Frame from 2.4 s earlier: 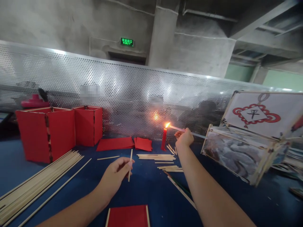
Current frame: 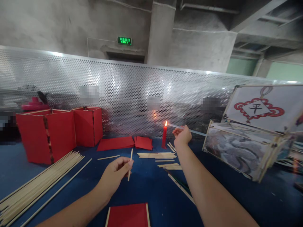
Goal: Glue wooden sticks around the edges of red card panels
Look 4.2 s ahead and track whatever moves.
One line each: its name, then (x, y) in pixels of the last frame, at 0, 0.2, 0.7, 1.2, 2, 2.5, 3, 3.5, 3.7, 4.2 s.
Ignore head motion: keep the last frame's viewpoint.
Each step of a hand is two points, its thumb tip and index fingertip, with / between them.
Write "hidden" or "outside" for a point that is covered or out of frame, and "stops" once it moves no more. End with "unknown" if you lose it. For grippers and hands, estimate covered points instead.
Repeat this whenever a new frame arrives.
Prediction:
translucent hot glue stick: (187, 130) (187, 130) (187, 130) (187, 130) (187, 130) (187, 130) (187, 130) (187, 130) (187, 130) (202, 110)

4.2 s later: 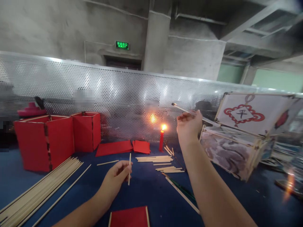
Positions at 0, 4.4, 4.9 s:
short wooden stick: (130, 169) outside outside
left hand: (134, 165)/(133, 165) outside outside

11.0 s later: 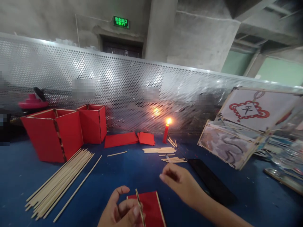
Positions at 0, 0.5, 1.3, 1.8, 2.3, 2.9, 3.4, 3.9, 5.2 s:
short wooden stick: hidden (141, 216) (154, 215) (141, 191) (141, 194) stops
right hand: (160, 176)/(165, 181) outside (149, 215)/(154, 218) (143, 190)/(142, 194) (146, 192)/(144, 197) stops

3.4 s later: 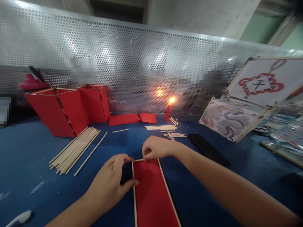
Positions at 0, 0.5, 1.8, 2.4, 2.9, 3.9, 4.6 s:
left hand: (132, 177)/(131, 161) (132, 177)/(131, 161) (132, 178)/(133, 161) (166, 212)/(167, 183) (174, 226)/(171, 185) (166, 201)/(171, 186) (165, 203)/(173, 185)
right hand: (147, 158)/(147, 162) (147, 158)/(146, 162) (147, 157)/(147, 161) (156, 157)/(155, 160) (157, 155)/(156, 160) (159, 159)/(157, 163) (159, 157)/(158, 162)

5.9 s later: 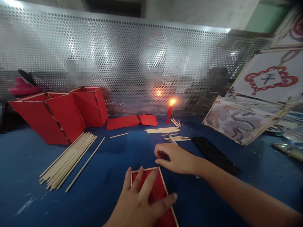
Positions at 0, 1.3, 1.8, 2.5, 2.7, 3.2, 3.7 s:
short wooden stick: (144, 170) (146, 170) (146, 169) (145, 170) (145, 171) (143, 170) (138, 182)
red card panel with stick edging: (153, 198) (153, 198) (153, 198) (151, 196) (152, 195) (153, 194) (143, 203)
left hand: (163, 221)/(176, 194) (131, 167)/(132, 162) (130, 167)/(132, 163) (125, 174)/(124, 190) (124, 167)/(124, 179) (143, 175)/(146, 161) (147, 179)/(143, 184)
right hand: (158, 161)/(158, 161) (154, 168)/(159, 167) (155, 145)/(158, 148) (164, 171)/(164, 176) (161, 169)/(161, 172) (160, 168)/(161, 171) (148, 183)/(149, 175)

